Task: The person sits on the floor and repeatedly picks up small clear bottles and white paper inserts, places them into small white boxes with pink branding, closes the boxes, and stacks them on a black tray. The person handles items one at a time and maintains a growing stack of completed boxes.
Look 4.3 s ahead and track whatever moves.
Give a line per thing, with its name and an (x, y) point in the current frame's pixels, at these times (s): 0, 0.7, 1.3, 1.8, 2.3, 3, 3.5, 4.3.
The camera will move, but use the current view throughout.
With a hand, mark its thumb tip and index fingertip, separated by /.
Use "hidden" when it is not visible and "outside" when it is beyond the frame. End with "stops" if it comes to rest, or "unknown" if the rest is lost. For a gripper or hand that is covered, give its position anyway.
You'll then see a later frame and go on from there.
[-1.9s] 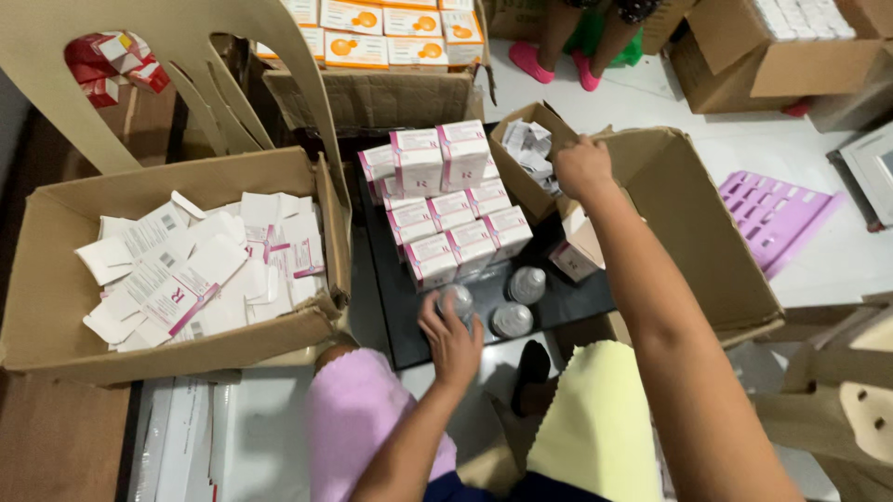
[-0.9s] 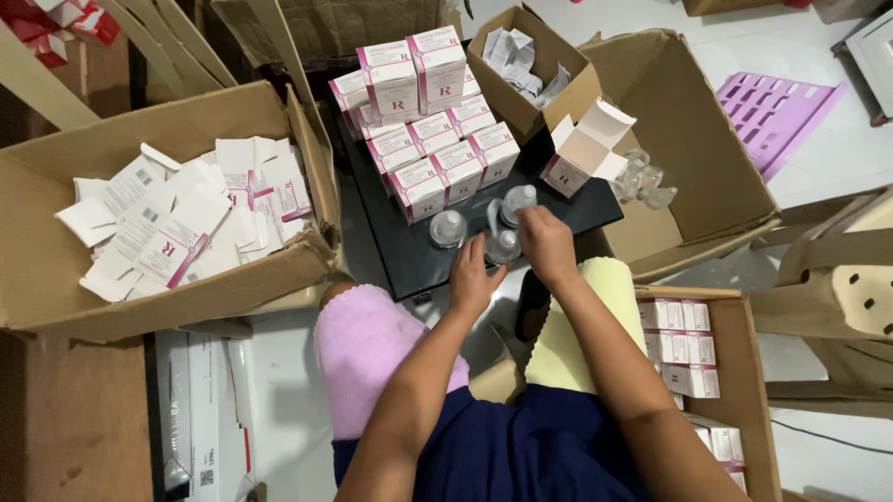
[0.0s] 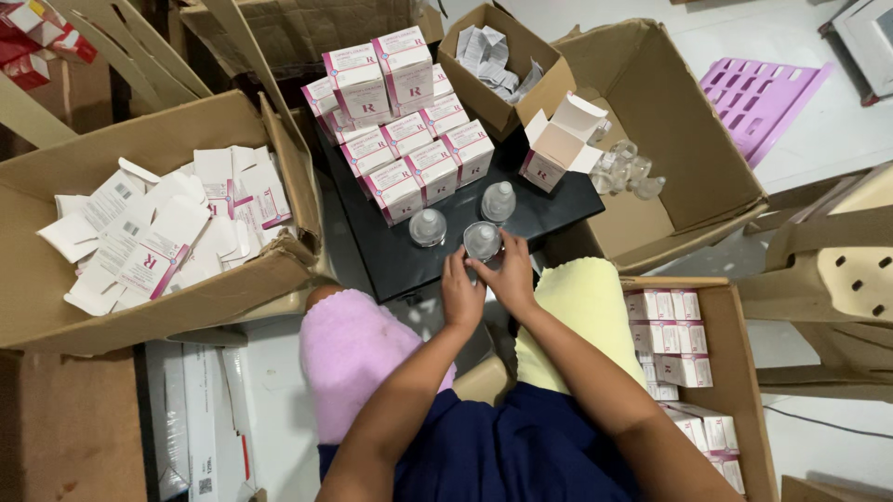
white and pink product box: (560, 145) (560, 145) (564, 143) (529, 165) (401, 243) (395, 251) (399, 247) (391, 253)
small clear bottle: (481, 240) (482, 244) (578, 199) (600, 188) (422, 246) (396, 250) (398, 250) hidden
white paper insert: (467, 237) (468, 245) (550, 200) (570, 183) (400, 256) hidden hidden hidden
left hand: (479, 268)/(464, 245) (467, 288)/(463, 264) (540, 139)/(520, 135) (519, 189)/(516, 163) (383, 265)/(384, 255) (395, 272)/(394, 262) (376, 266)/(381, 263) (375, 260)/(377, 254)
right hand: (469, 264)/(502, 229) (472, 261)/(496, 227) (559, 210)/(580, 195) (573, 209)/(610, 170) (412, 266)/(430, 233) (406, 273)/(401, 230) (420, 222)/(427, 200) (406, 255)/(402, 249)

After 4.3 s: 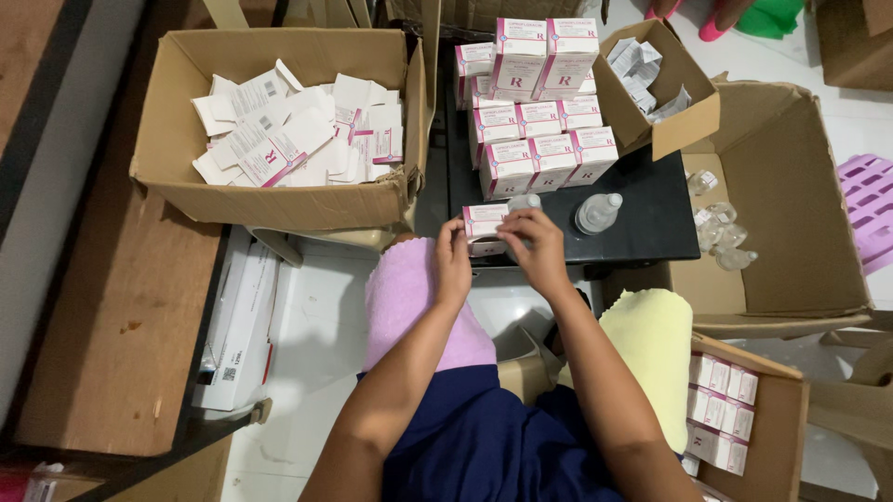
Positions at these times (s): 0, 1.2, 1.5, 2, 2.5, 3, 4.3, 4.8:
white and pink product box: (486, 227) (645, 80) (634, 82) (640, 50) (606, 4) (600, 13) (594, 8) (594, 8)
white and pink product box: hidden hidden hidden hidden hidden hidden (484, 137) (563, 215)
white and pink product box: (519, 57) (519, 57) (519, 57) (521, 51) (510, 22) (511, 21) (496, 18) (496, 18)
white and pink product box: (568, 56) (568, 56) (568, 56) (577, 48) (553, 13) (553, 16) (546, 13) (546, 13)
left hand: (464, 230)/(466, 225) (461, 68)/(450, 66) (469, 71)/(460, 67) (570, 76)/outside (549, 32)/outside (562, 39)/outside (455, 139)/(462, 73) (575, 211)/(549, 156)
right hand: (502, 233)/(502, 226) (649, 109)/(688, 74) (638, 106)/(673, 75) (641, 76)/(672, 36) (607, 33)/outside (601, 50)/outside (526, 149)/(534, 77) (579, 209)/(597, 177)

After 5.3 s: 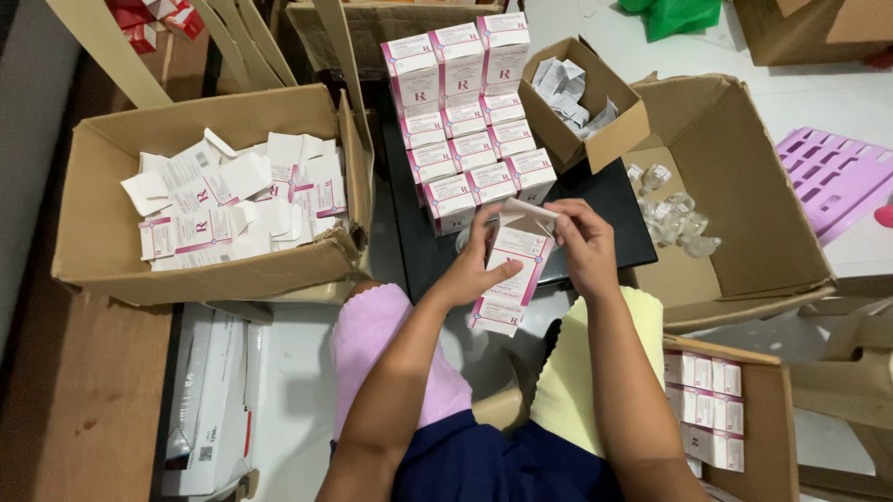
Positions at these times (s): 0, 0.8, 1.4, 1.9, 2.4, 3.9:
white and pink product box: (512, 271) (541, 239) (403, 213) (414, 231) (400, 233) (400, 233)
white paper insert: hidden hidden hidden (599, 112) (590, 111) (526, 225)
left hand: (522, 266)/(500, 205) (499, 263)/(494, 192) (435, 239)/(362, 227) (445, 255)/(395, 229) (480, 265)/(440, 249) (544, 250)/(516, 211)
right hand: (560, 222)/(549, 216) (586, 205)/(585, 197) (602, 145)/(606, 148) (614, 90)/(630, 89) (643, 120)/(646, 120) (572, 238)/(559, 210)

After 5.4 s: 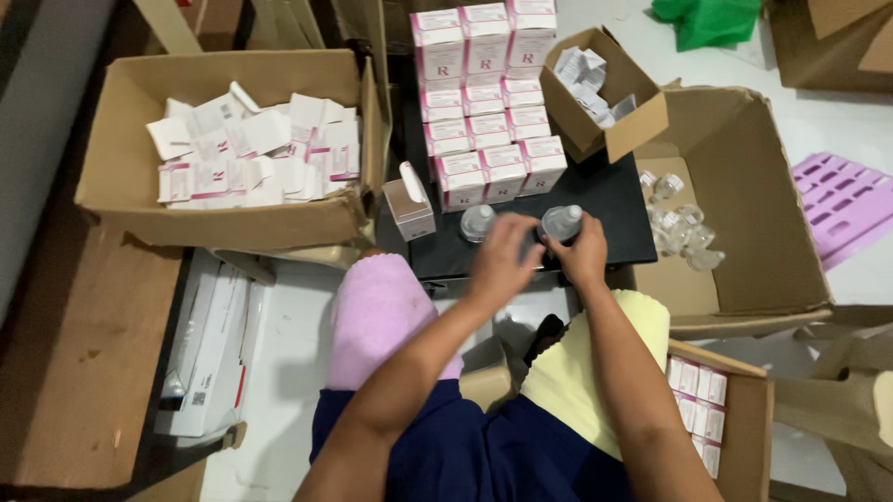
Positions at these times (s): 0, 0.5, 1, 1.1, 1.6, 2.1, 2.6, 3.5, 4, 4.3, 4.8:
white and pink product box: (409, 206) (425, 207) (446, 238) (454, 238) (444, 240) (421, 223) (423, 221) (423, 225) (420, 229) (417, 223) (411, 218)
small clear bottle: (561, 223) (489, 246) (472, 230) (460, 246) (437, 244) (431, 226) hidden hidden hidden hidden hidden
white paper insert: (544, 230) (466, 262) (446, 227) (440, 249) hidden hidden hidden hidden hidden hidden hidden
left hand: (535, 253)/(528, 226) (427, 239)/(425, 226) (443, 269)/(432, 216) (443, 267)/(433, 216) (444, 267)/(420, 211) (434, 259)/(402, 203) (435, 254)/(403, 201) (445, 250)/(391, 205) (438, 248)/(403, 215) (423, 240)/(395, 213) (428, 234)/(382, 197)
right hand: (545, 237)/(577, 212) (485, 277)/(484, 237) (459, 254)/(475, 208) (460, 272)/(458, 225) (437, 271)/(423, 223) (435, 246)/(418, 214) (427, 248)/(405, 224) (437, 218)/(434, 194) (423, 231)/(427, 218) (415, 245)/(413, 234) (430, 242)/(442, 215)

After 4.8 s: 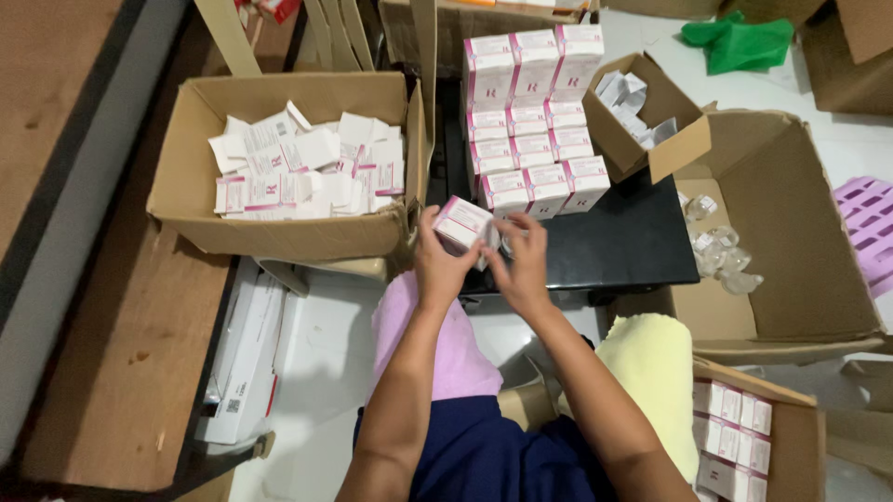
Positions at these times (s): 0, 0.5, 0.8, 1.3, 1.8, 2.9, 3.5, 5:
white and pink product box: (463, 226) (507, 82) (504, 90) (508, 102) stops
white and pink product box: hidden hidden hidden hidden (281, 159) (592, 231) (577, 259) (616, 245)
left hand: (480, 241)/(438, 205) (543, 94)/(481, 64) (545, 102)/(481, 72) (326, 181)/(327, 172) (294, 168)/(297, 172) (599, 286)/(561, 199) (576, 282)/(588, 259) (597, 273)/(606, 249)
right hand: (484, 248)/(497, 221) (540, 263)/(547, 240) (546, 260)/(553, 239) (521, 270)/(522, 255) (516, 273)/(513, 261) (576, 268)/(614, 220) (623, 245)/(614, 239) (657, 132)/(661, 129)

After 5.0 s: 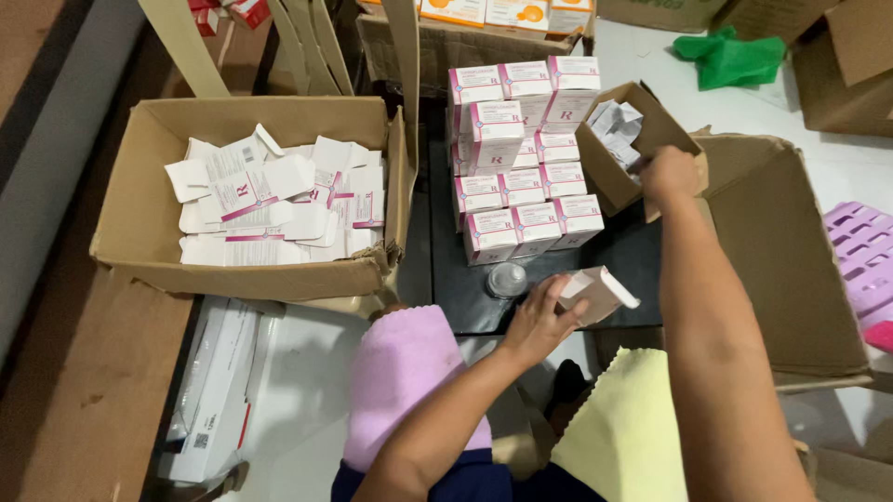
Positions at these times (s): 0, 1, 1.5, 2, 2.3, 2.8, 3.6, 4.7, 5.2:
white and pink product box: (596, 296) (584, 273) (584, 273) (584, 273) (584, 273) (584, 273) (596, 259) (560, 286) (552, 280)
small clear bottle: (507, 280) (507, 280) (501, 284) (511, 300) (510, 301) (515, 294) (598, 290) (580, 297) (574, 300)
white paper insert: (638, 170) (512, 308) (518, 289) (510, 315) (507, 317) (505, 300) (571, 293) (559, 294) (553, 298)
left hand: (576, 321)/(586, 301) (494, 320)/(491, 309) (507, 298)/(495, 272) (509, 314)/(524, 290) (512, 309)/(518, 284) (522, 305)/(500, 287) (581, 294)/(587, 251) (547, 319)/(546, 272) (545, 320)/(539, 270)
right hand: (639, 166)/(644, 162) (529, 300)/(538, 285) (520, 296)/(529, 289) (528, 287)/(522, 281) (529, 293)/(521, 281) (504, 316)/(538, 283) (580, 312)/(606, 276) (567, 320)/(594, 282) (564, 322)/(586, 285)

